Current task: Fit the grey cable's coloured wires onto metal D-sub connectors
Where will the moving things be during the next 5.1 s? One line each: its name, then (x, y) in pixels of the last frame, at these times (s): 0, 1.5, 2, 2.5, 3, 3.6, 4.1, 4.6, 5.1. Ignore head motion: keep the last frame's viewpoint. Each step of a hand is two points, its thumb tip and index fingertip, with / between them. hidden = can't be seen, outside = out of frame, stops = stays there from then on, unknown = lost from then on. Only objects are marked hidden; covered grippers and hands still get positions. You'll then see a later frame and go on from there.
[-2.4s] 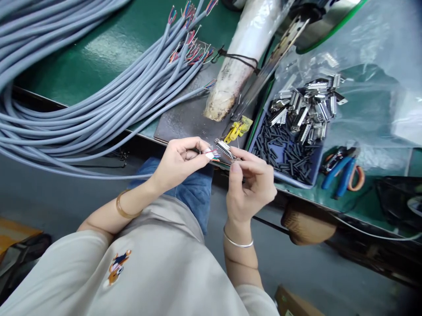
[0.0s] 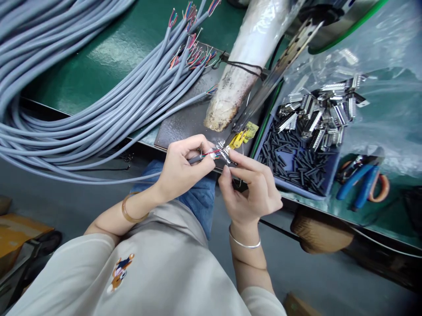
metal D-sub connector: (224, 153) (224, 149) (223, 149) (224, 146) (222, 155) (221, 170) (219, 184) (215, 172) (212, 167)
grey cable with coloured wires: (109, 182) (110, 178) (111, 179) (111, 178) (103, 183) (100, 185) (101, 186) (94, 189) (94, 187)
thin solder wire: hidden (245, 141) (245, 141) (245, 141) (246, 151) (246, 155) (244, 156) hidden hidden
left hand: (217, 160)/(209, 164) (219, 153)/(211, 160) (217, 154)/(208, 160) (218, 153)/(209, 158) (220, 166)/(209, 159) (212, 182)/(211, 180) (217, 192)/(213, 189) (203, 175)/(205, 167) (199, 177)/(196, 174)
right hand: (223, 167)/(224, 171) (223, 161)/(226, 163) (222, 162)/(226, 169) (221, 159)/(225, 161) (223, 169)/(227, 174) (235, 178)/(230, 175) (225, 188)/(221, 189) unknown

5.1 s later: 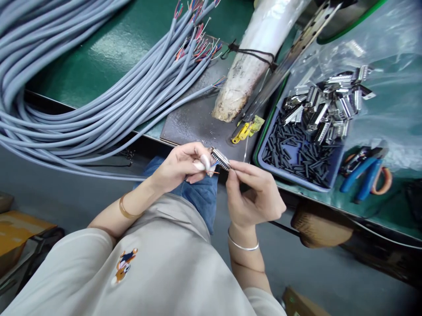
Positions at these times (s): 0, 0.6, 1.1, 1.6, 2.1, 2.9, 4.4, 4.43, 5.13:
metal D-sub connector: (220, 159) (216, 162) (221, 158) (216, 161) (218, 160) (229, 139) (228, 142) (228, 142) (217, 157)
grey cable with coloured wires: (105, 176) (98, 177) (107, 175) (101, 176) (100, 175) (119, 171) (116, 170) (116, 171) (97, 182)
thin solder wire: hidden (245, 152) (247, 148) (246, 151) (247, 151) (251, 133) hidden hidden hidden
left hand: (208, 167)/(204, 166) (199, 171)/(201, 164) (212, 170)/(211, 167) (202, 170)/(196, 170) (209, 174)/(199, 166) (228, 149)/(215, 151) (224, 150)/(214, 152) (223, 151)/(213, 153) (198, 171)/(204, 161)
right hand: (226, 171)/(230, 174) (218, 175)/(220, 179) (227, 168)/(230, 171) (222, 171)/(226, 176) (223, 171)/(228, 176) (235, 158)/(238, 161) (225, 156)/(231, 162) (225, 157)/(231, 163) unknown

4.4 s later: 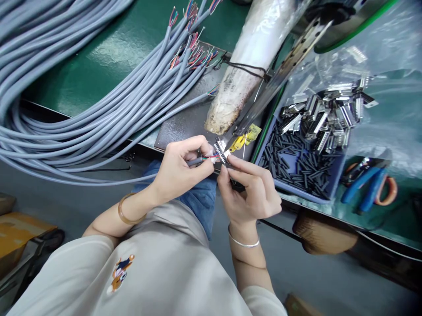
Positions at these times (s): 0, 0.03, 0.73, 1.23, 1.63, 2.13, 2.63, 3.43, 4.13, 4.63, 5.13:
metal D-sub connector: (222, 153) (221, 153) (209, 170) (214, 170) (221, 153) (225, 148) (222, 149) (223, 146) (229, 181) (227, 192) (216, 166)
grey cable with coloured wires: (105, 183) (105, 184) (86, 195) (95, 196) (107, 188) (106, 183) (103, 184) (108, 183) (95, 190) (98, 192) (87, 201)
thin solder wire: hidden hidden hidden (250, 146) (254, 137) (254, 135) (254, 137) (255, 134) (241, 156) (236, 160) (249, 158)
left hand: (217, 161)/(207, 164) (217, 162)/(206, 164) (190, 183)/(197, 173) (216, 187)/(202, 177) (215, 164)/(209, 165) (216, 159)/(213, 160) (218, 167)/(210, 164) (219, 156)/(209, 159) (229, 183)/(211, 176) (216, 205)/(214, 210) (199, 183)/(201, 173)

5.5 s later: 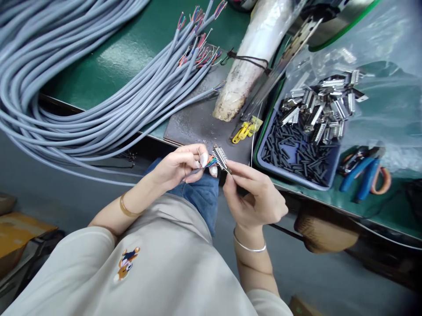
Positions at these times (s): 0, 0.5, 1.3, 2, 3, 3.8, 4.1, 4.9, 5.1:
metal D-sub connector: (221, 159) (224, 152) (229, 137) (229, 138) (228, 139) (233, 173) (236, 181) (230, 235) (247, 258)
grey cable with coloured wires: (105, 180) (114, 176) (125, 165) (122, 167) (119, 167) (110, 177) (116, 178) (124, 177) (133, 179)
thin solder wire: (253, 145) (253, 134) (254, 126) (254, 127) (254, 127) (251, 146) (267, 154) (290, 133) (294, 129)
left hand: (202, 169)/(200, 165) (229, 166)/(211, 161) (229, 144)/(216, 146) (225, 147)/(217, 151) (217, 149)/(219, 155) (219, 180)/(221, 180) (216, 186)/(227, 192) (218, 235)/(223, 245) (234, 242)/(234, 261)
right hand: (224, 174)/(226, 179) (230, 165)/(232, 167) (234, 155)/(237, 159) (235, 155)/(237, 159) (230, 155)/(233, 157) (232, 175)/(235, 180) (263, 185)/(263, 182) unknown

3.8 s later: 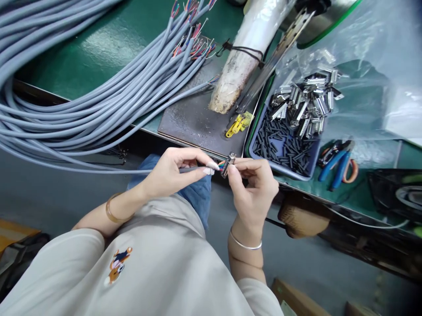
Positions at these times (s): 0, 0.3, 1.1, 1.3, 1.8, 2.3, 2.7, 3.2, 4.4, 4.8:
metal D-sub connector: (228, 165) (231, 173) (226, 224) (243, 244) (225, 157) (230, 165) (227, 168) (229, 157) (222, 130) (228, 126)
grey cable with coloured wires: (102, 171) (109, 172) (118, 171) (128, 173) (105, 177) (110, 173) (110, 172) (106, 172) (117, 164) (119, 159)
thin solder wire: (245, 139) (260, 146) (279, 127) (282, 124) (270, 111) (248, 131) (244, 135) (246, 131) (235, 123) (236, 113)
small black heat-shrink sleeve: hidden hidden hidden hidden (275, 141) (236, 159) (223, 160) (221, 162) (211, 141) (216, 134)
left hand: (216, 172)/(217, 172) (212, 178)/(223, 183) (215, 225)/(220, 233) (230, 230)/(230, 248) (219, 157)/(206, 155) (223, 167)/(216, 164) (220, 172)/(215, 169) (222, 163)/(219, 162) (214, 143)/(214, 146) (218, 135)/(217, 141)
right hand: (227, 167)/(230, 172) (256, 175)/(256, 173) unknown

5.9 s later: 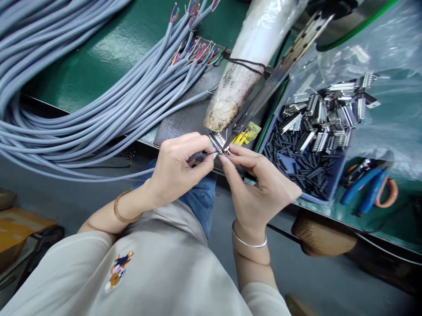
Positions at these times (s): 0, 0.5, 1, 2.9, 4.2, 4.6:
metal D-sub connector: (219, 144) (218, 149) (217, 176) (203, 197) (166, 192) (166, 192)
grey cable with coloured wires: (104, 179) (103, 180) (96, 188) (86, 198) (73, 183) (73, 183)
thin solder wire: (227, 136) (231, 132) (225, 148) (252, 163) (306, 208) (323, 216)
small black heat-shrink sleeve: (208, 154) (208, 158) (212, 177) hidden hidden hidden
left hand: (211, 154)/(211, 162) (210, 159)/(211, 165) (222, 180)/(207, 179) (197, 191)/(194, 193) (178, 114)/(181, 106) (164, 110)/(169, 105)
right hand: (224, 160)/(222, 159) (224, 164)/(224, 165) (220, 179)/(222, 183) (261, 199)/(257, 200) (280, 237)/(275, 236) outside/(287, 270)

